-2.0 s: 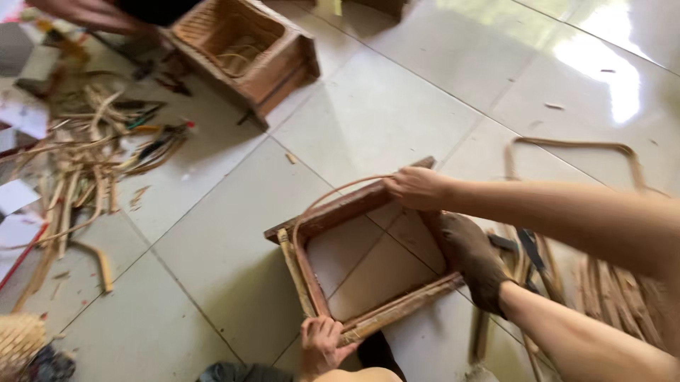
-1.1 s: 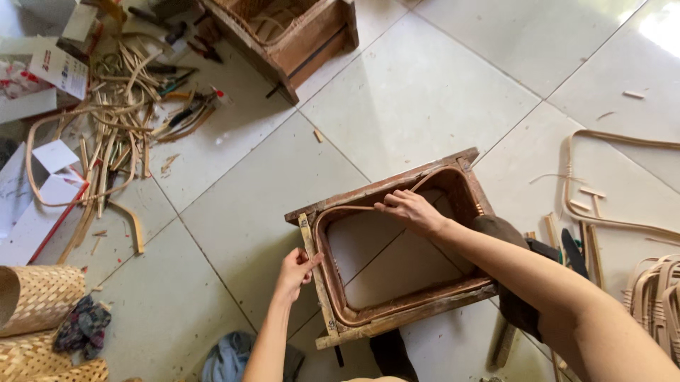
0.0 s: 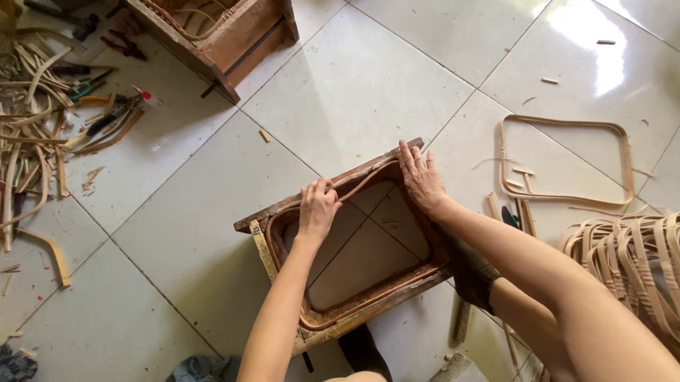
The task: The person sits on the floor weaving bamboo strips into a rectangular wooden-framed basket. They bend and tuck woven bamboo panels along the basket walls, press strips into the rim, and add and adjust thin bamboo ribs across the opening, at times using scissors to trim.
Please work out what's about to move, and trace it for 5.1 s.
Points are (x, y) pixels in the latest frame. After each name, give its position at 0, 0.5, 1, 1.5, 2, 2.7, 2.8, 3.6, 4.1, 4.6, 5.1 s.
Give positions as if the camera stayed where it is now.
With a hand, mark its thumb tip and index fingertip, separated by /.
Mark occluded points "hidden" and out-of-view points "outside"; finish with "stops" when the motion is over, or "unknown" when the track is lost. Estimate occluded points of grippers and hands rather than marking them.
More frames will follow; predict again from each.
rectangular wooden mold frame: (345, 249) (341, 262) (352, 285) (360, 233) (358, 191) (370, 195) (372, 196) (331, 215) (381, 218) (409, 200) (409, 200)
rectangular bamboo hoop: (356, 244) (352, 251) (352, 251) (359, 236) (358, 217) (367, 213) (368, 213) (390, 211) stops
woven bamboo panel loop: hidden hidden hidden hidden hidden hidden hidden outside outside (297, 159) (359, 168)
left hand: (340, 204)/(334, 199) (335, 279)/(320, 265) (332, 378)/(317, 367) (342, 223)/(325, 194) (353, 160)/(332, 156) (391, 276)/(381, 253) (386, 290)/(377, 258) outside outside (328, 261)/(332, 241) (389, 251)/(398, 231)
right hand: (410, 173)/(400, 146) (424, 229)/(421, 229) (480, 299)/(450, 285) (386, 295)/(377, 286) (363, 255)/(366, 250) (409, 271)/(386, 251) (410, 270)/(387, 246) (394, 253)/(369, 231) (418, 259)/(401, 244) (399, 195)/(397, 193) (521, 98)/(534, 77)

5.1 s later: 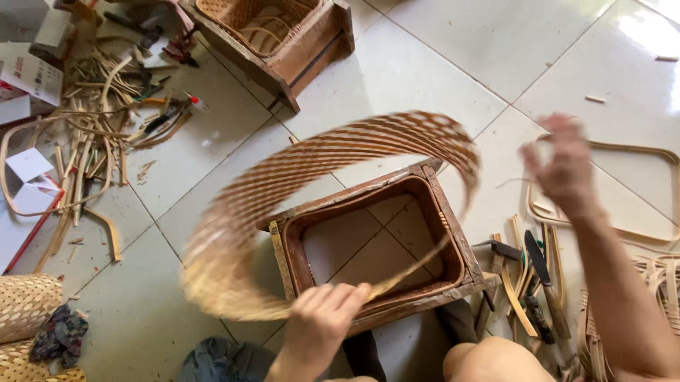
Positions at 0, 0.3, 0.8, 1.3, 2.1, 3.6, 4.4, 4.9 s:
woven bamboo panel loop: (329, 212) (355, 232) (356, 236) (358, 234) (310, 252) (366, 249) stops
left hand: (352, 303)/(362, 283) (347, 311)/(357, 280) (326, 234)/(323, 201) (329, 226)/(327, 210) (108, 324)/(133, 285) (305, 258)/(293, 258) (339, 253)/(342, 242) (354, 253)/(356, 246)
right hand: (522, 146)/(537, 125) (393, 182)/(385, 144) (354, 212)/(365, 214) (365, 226)/(364, 214) (331, 237)/(328, 237) (360, 252)/(358, 242) (384, 245)/(369, 218) (433, 240)/(425, 212)

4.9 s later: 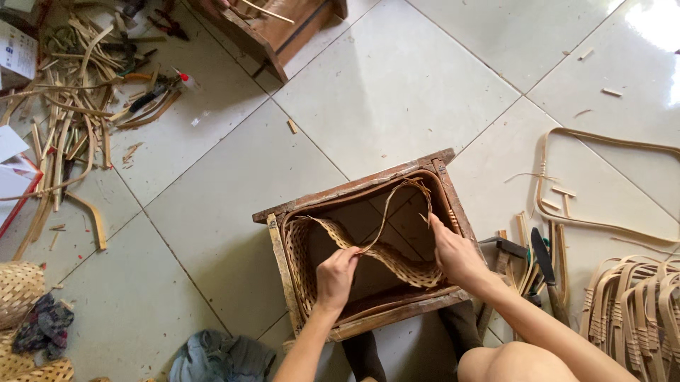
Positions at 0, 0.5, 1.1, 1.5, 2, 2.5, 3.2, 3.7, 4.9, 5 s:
rectangular wooden mold frame: (370, 246) (370, 246) (375, 246) (377, 246) (375, 244) (373, 245) (367, 236) (371, 231) stops
left hand: (358, 255)/(360, 248) (388, 279)/(379, 252) (289, 214)/(279, 194) (293, 220)/(282, 198) (317, 224)/(304, 198) (363, 232)/(361, 231) (323, 351)/(314, 303) (380, 316)/(381, 295) (380, 302)/(381, 287) (380, 297)/(392, 289)
right hand: (442, 244)/(435, 214) (437, 234)/(434, 215) (381, 214)/(372, 198) (365, 236)/(358, 226) (384, 211)/(372, 184) (431, 181)/(423, 146) (445, 298)/(429, 261) (431, 300)/(426, 285) (393, 287)/(389, 280) (415, 302)/(410, 282)

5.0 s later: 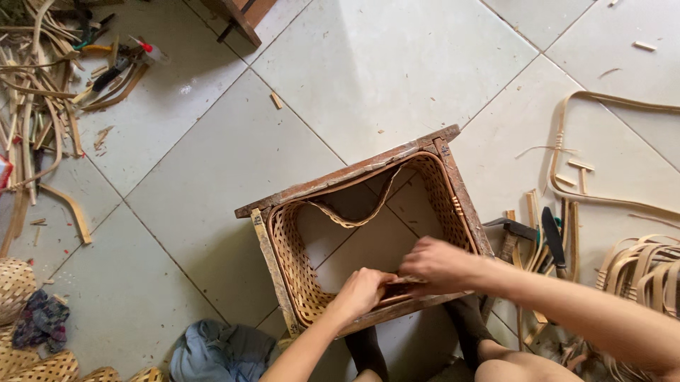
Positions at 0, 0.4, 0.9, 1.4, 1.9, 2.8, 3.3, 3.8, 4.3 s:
left hand: (381, 290)/(393, 280) (377, 285)/(389, 273) (381, 257)/(379, 241) (361, 227)/(359, 230) (372, 210)/(369, 187) (377, 233)/(366, 184) (390, 300)/(383, 254) (387, 293)/(386, 257) (378, 275)/(390, 264)
right hand: (418, 298)/(412, 275) (471, 294)/(462, 267) (437, 260)/(419, 235) (430, 169)/(435, 177) (390, 253)/(387, 245) (368, 309)/(346, 280) (407, 292)/(402, 283) (403, 284)/(410, 276) (467, 271)/(458, 248)

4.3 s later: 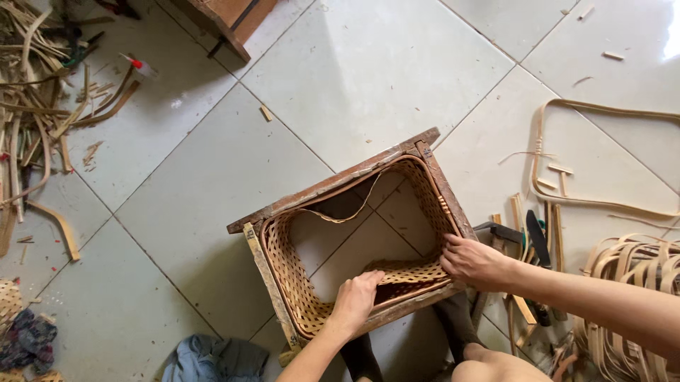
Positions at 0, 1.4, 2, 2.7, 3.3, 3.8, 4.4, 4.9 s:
left hand: (369, 283)/(381, 272) (361, 203)/(338, 158) (352, 193)/(338, 159) (350, 193)/(336, 161) (349, 199)/(332, 164) (349, 192)/(330, 175) (341, 184)/(333, 166) (352, 197)/(335, 168)
right hand: (457, 276)/(446, 253) (344, 339)/(344, 322) (342, 216)/(342, 214) (337, 220)/(338, 218) (356, 190)/(353, 174) (344, 179)/(340, 170) (348, 221)/(338, 215) (326, 223)/(320, 224)

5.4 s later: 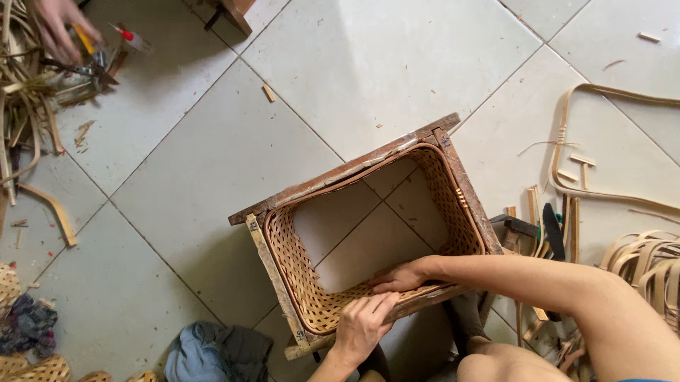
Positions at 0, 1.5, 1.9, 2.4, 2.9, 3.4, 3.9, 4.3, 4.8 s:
rectangular bamboo hoop: (622, 146) (622, 146) (642, 143) (370, 148) (394, 202) (376, 217) (374, 215) (370, 221) (372, 228)
left hand: (388, 323)/(393, 292) (368, 320)/(364, 300) (374, 295)/(368, 270) (310, 175)/(345, 143) (408, 271)/(416, 259) (404, 276)/(412, 265) (391, 264)/(393, 257) (366, 230)/(367, 206) (342, 206)/(347, 192)
right hand: (374, 293)/(366, 286) (487, 211)/(472, 205) (562, 167)/(569, 165) (434, 255)/(417, 250) (495, 112)/(461, 102) (392, 163)/(395, 158) (411, 153)/(418, 149) (433, 158)/(419, 147) (446, 198)/(436, 176)

